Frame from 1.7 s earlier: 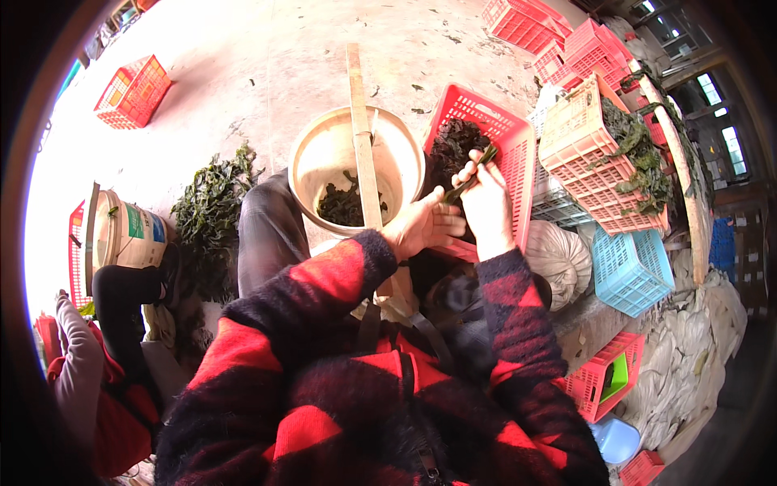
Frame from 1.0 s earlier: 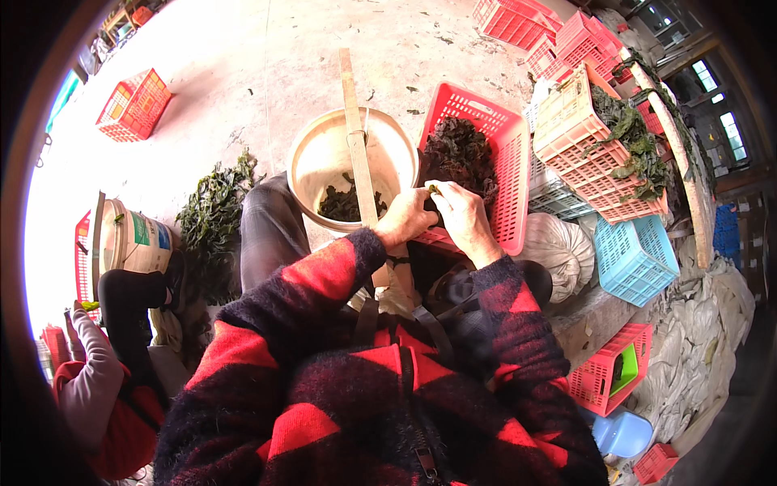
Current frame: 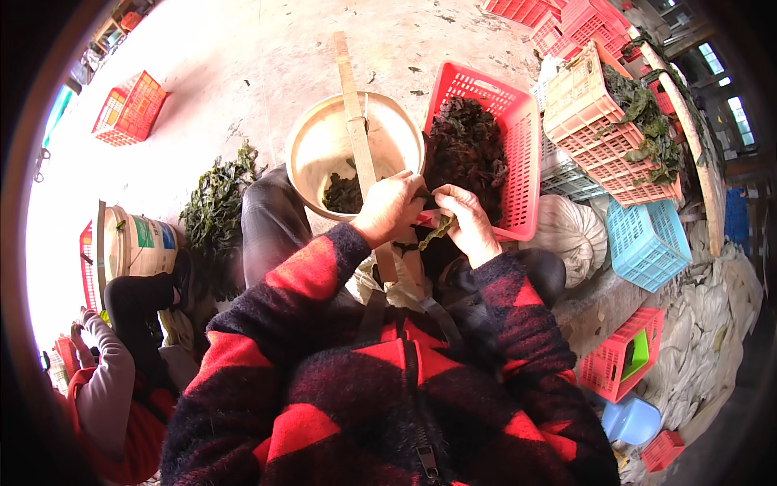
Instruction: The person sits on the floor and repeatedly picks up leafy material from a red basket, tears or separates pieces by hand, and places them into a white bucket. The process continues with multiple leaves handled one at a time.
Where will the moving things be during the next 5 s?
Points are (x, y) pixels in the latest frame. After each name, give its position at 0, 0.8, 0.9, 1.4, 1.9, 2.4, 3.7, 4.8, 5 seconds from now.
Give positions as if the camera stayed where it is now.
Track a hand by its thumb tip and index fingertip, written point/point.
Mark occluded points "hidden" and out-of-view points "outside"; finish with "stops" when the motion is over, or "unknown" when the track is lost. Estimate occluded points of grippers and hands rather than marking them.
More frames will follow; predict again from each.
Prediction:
narrow green seaweed strip: (437, 221) (428, 199) (428, 195) (427, 195) (385, 146) (418, 151) hidden hidden hidden
long green seaweed leaf: hidden hidden hidden hidden hidden hidden (497, 148) (498, 199) (435, 223)
left hand: (419, 201)/(419, 194) (416, 192)/(414, 187) (409, 185)/(407, 183) (425, 186)/(422, 169) (369, 149)/(366, 151) (333, 139)/(334, 141) (354, 151)/(347, 135) (461, 231)/(473, 221) (439, 216)/(449, 211)
right hand: (439, 196)/(435, 196) (446, 192)/(437, 192) (448, 198)/(443, 195) (434, 192)/(431, 189) (407, 144)/(409, 141) (422, 145)/(419, 151) (511, 130)/(493, 130) (569, 132)/(560, 136) (496, 198)/(505, 195)

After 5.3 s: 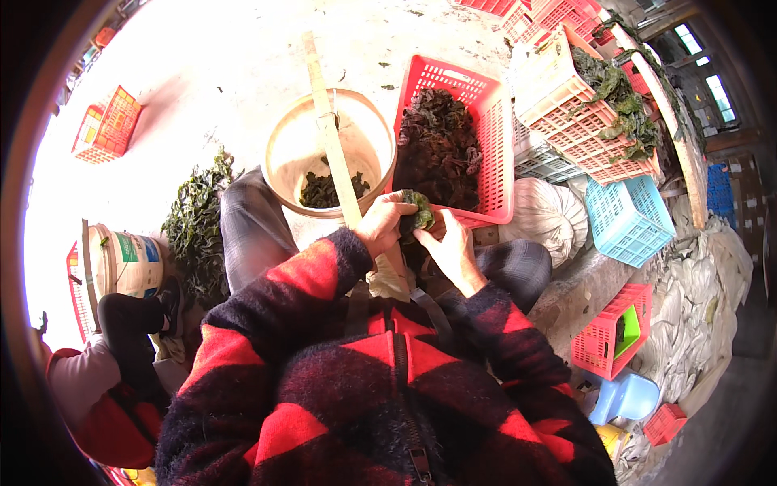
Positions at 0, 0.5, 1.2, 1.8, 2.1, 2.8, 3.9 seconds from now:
long green seaweed leaf: (416, 213) (424, 222) (453, 157) (444, 140) (443, 139) (431, 147) (460, 162)
left hand: (414, 205)/(423, 199) (404, 211)/(408, 191) (434, 137)/(434, 129) (443, 125)/(458, 115) (430, 114)/(440, 103) (458, 121)/(471, 103) (423, 175)/(419, 175)
right hand: (419, 232)/(429, 216) (456, 217)/(455, 211) (480, 139)/(483, 140) (474, 120)/(470, 105) (464, 127)/(464, 120) (455, 129)/(458, 108) (499, 125)/(489, 130)

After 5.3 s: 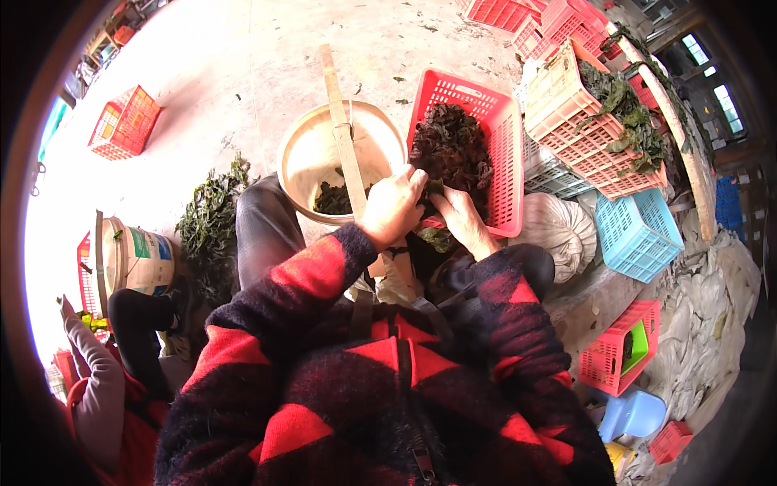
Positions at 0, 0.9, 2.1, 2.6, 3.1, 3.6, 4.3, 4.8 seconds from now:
long green seaweed leaf: (433, 213) (415, 238) (407, 222) (415, 217) (420, 212) (407, 222) (362, 123) (349, 134)
left hand: (419, 207)/(425, 188) (402, 222)/(408, 214) (394, 210)/(403, 205) (402, 208)/(404, 205) (397, 206)/(396, 194) (399, 227)/(392, 219) (331, 125)/(328, 122) (339, 129)/(344, 117)
right hand: (432, 196)/(426, 201) (420, 222)/(415, 215) (417, 216)/(415, 212) (427, 215)/(420, 206) (435, 208)/(432, 213) (421, 217)/(425, 222) (382, 119)/(382, 122) (359, 152)/(355, 152)

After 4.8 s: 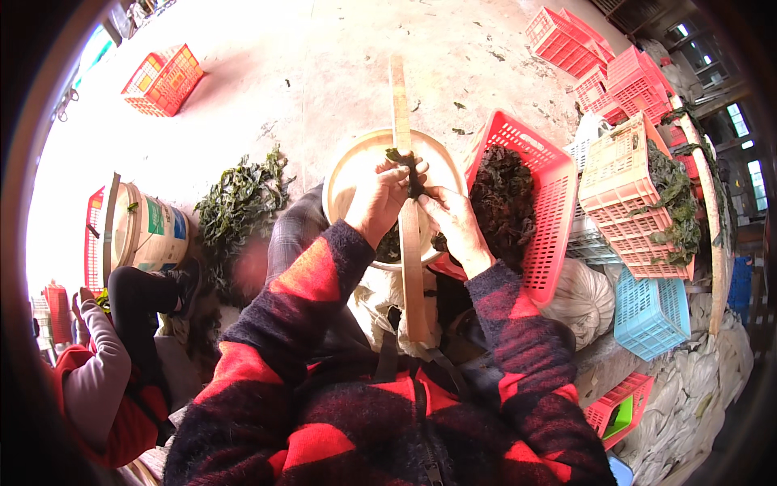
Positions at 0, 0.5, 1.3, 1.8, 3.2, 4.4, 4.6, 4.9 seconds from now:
long green seaweed leaf: (414, 177) (427, 161) (495, 260) (520, 282) (473, 263) stops
left hand: (404, 168)/(411, 155) (401, 155)/(398, 152) (452, 230)/(456, 208) (483, 312)/(475, 309) (466, 268)/(468, 257) (460, 255)/(459, 246) (466, 263)/(462, 250) (458, 255)/(454, 252)
right hand: (422, 201)/(415, 197) (444, 161)/(443, 158) (497, 252)/(489, 255) (566, 244)/(552, 247) (484, 254)/(480, 252) (482, 264)/(480, 264) (476, 262)/(472, 262) (487, 268)/(481, 260)

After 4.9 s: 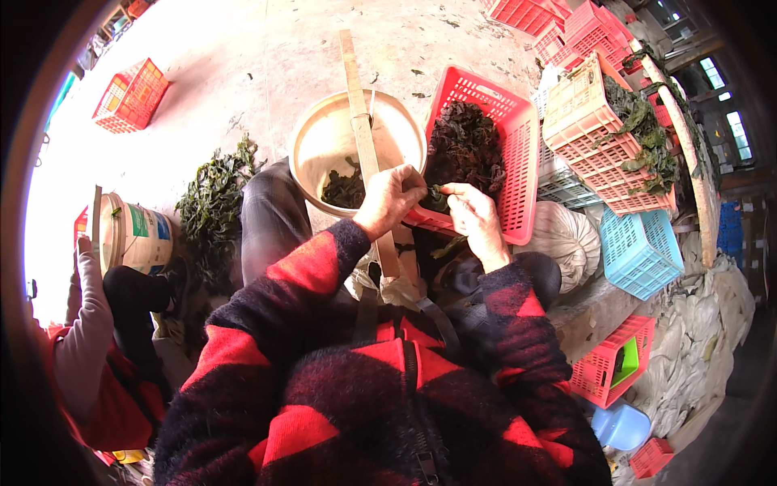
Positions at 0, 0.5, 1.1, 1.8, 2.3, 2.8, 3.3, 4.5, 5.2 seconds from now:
long green seaweed leaf: (435, 199) (446, 211) (383, 126) (459, 161) (453, 196) (441, 195) (434, 201) (436, 222) (428, 223)
left hand: (421, 192)/(418, 189) (409, 177)/(407, 156) (368, 130)/(364, 129) (406, 161)/(420, 173) (420, 176)/(431, 183) (451, 211)/(456, 201) (429, 212)/(424, 206) (422, 204)/(426, 201) (420, 216)/(422, 202)
right hand: (452, 200)/(445, 194) (452, 186)/(446, 189) (402, 126)/(404, 126) (485, 126)/(476, 124) (490, 194)/(482, 192) (451, 194)/(447, 182) (443, 192)/(443, 186) (437, 206)/(433, 205) (437, 203)/(423, 200)

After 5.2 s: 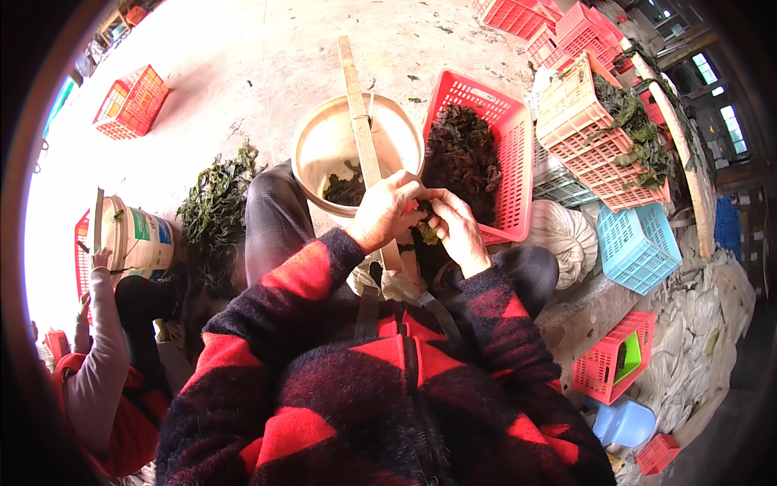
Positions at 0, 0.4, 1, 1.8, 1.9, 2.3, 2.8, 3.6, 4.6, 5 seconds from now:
long green seaweed leaf: (427, 219) (426, 205) (416, 210) (411, 137) (418, 164) hidden hidden hidden hidden hidden
broad green seaweed leaf: hidden hidden hidden hidden hidden hidden hidden (482, 179) (497, 192) (487, 170)
left hand: (420, 212)/(421, 198) (403, 202)/(406, 195) (407, 204)/(404, 204) (337, 127)/(334, 132) (338, 136)/(334, 139) (386, 168)/(374, 154) (376, 173)/(359, 153) (373, 169)/(357, 146) (465, 196)/(465, 185) (471, 138)/(465, 134)
right hand: (435, 199)/(422, 197) (442, 206)/(433, 195) (420, 208)/(420, 204) (415, 134)/(411, 137) (421, 158)/(416, 158) (439, 243)/(443, 238) (464, 144)/(466, 146) (492, 167)/(493, 172) (523, 200)/(519, 195) (551, 193)/(547, 191)

